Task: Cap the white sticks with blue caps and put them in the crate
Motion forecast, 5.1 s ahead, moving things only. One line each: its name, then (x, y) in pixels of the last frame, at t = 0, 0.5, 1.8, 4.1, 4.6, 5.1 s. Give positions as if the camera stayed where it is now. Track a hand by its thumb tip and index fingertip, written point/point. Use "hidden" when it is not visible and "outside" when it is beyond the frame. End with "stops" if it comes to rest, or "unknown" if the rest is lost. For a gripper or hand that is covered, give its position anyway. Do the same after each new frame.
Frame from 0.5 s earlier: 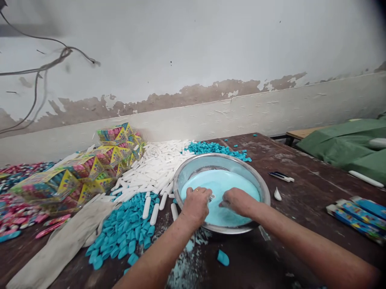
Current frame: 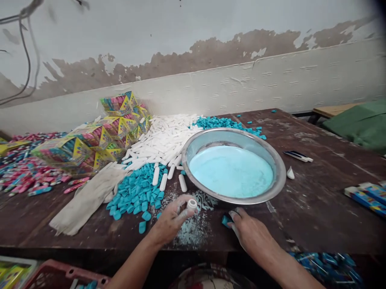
white plastic stick tube: (189, 208) (191, 234) (198, 232) hidden hidden hidden
blue cap: (226, 220) (210, 230) (206, 231) hidden hidden hidden
bunch of white sticks: hidden hidden hidden hidden (173, 171) (166, 200)
left hand: (194, 208)/(197, 206) (194, 236)/(200, 235) (195, 234)/(197, 228) unknown
right hand: (234, 224)/(231, 221) (213, 231)/(209, 233) (206, 233)/(210, 232) unknown

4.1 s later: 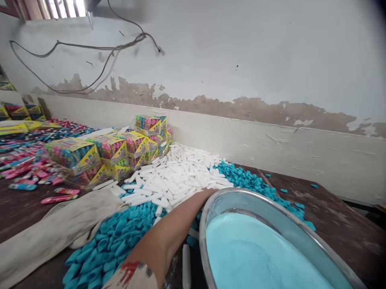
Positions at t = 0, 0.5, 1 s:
bunch of white sticks: hidden (177, 236) outside

